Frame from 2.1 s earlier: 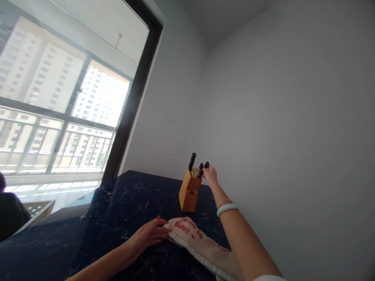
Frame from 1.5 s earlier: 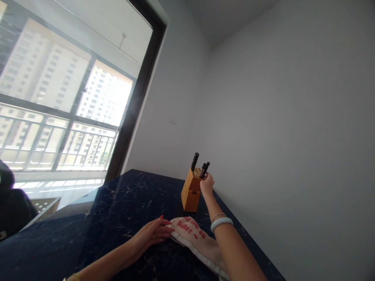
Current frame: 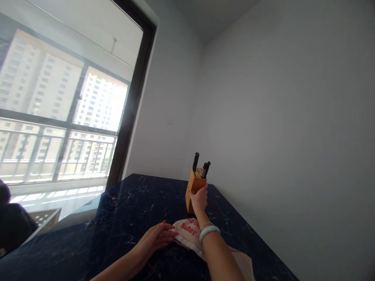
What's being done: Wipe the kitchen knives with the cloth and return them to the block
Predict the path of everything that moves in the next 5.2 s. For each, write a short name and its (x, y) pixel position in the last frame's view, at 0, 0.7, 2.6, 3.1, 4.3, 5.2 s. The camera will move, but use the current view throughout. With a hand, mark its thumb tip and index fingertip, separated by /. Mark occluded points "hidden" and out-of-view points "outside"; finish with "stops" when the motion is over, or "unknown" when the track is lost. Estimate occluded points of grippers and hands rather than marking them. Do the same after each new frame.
wooden knife block: (195, 191) (202, 197) stops
white cloth with red lettering: (198, 242) (198, 242) (198, 241) (201, 233) (205, 231) (204, 230)
left hand: (167, 220)/(174, 228) (173, 221)/(176, 230) (173, 224)/(175, 223) (173, 228)/(177, 225) (172, 213)/(177, 217) (165, 214)/(166, 215)
right hand: (192, 191)/(208, 184) (201, 202)/(209, 199) (216, 225)/(219, 228) (222, 214)/(222, 214) (223, 215)/(223, 218) (231, 219)/(232, 220)

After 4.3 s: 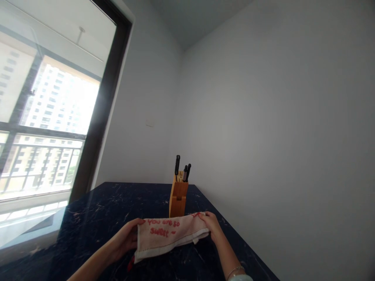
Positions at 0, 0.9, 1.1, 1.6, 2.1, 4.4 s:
left hand: (145, 221)/(151, 224) (139, 222)/(140, 223) (140, 224)/(141, 228) (151, 220)/(148, 219) (155, 227)/(155, 219) (181, 269)/(184, 247)
right hand: (199, 214)/(199, 216) (207, 216)/(208, 217) (207, 218)/(209, 219) (163, 238)/(169, 219) (174, 217)/(172, 218) (208, 223)/(210, 224)

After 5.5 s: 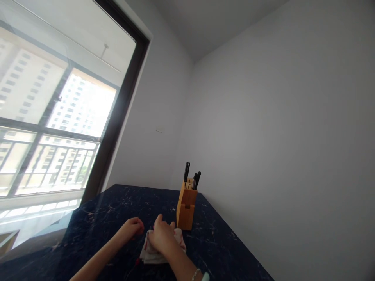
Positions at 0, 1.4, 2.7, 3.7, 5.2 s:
black-handled kitchen knife: (198, 179) (198, 179) (210, 180) (214, 181) (214, 181)
wooden knife block: (186, 207) (186, 207) (199, 202) (202, 202) (202, 202)
white cloth with red lettering: (162, 247) hidden (195, 236) hidden (205, 235)
left hand: (140, 226)/(143, 227) (156, 237)/(157, 222) (142, 253)/(156, 246) (139, 252)/(153, 247) (142, 254)/(155, 248)

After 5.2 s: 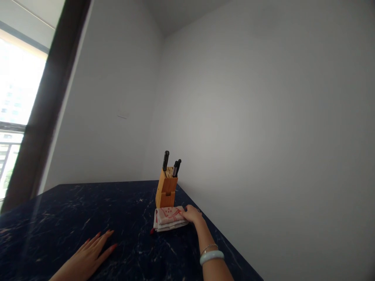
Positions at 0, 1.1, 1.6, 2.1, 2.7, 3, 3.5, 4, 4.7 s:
left hand: (95, 257)/(114, 245) (103, 254)/(114, 245) (110, 253)/(116, 241) (112, 252)/(117, 239) (114, 247)/(118, 234) unknown
right hand: (181, 210)/(185, 210) (120, 238)/(121, 227) (117, 252)/(118, 235) stops

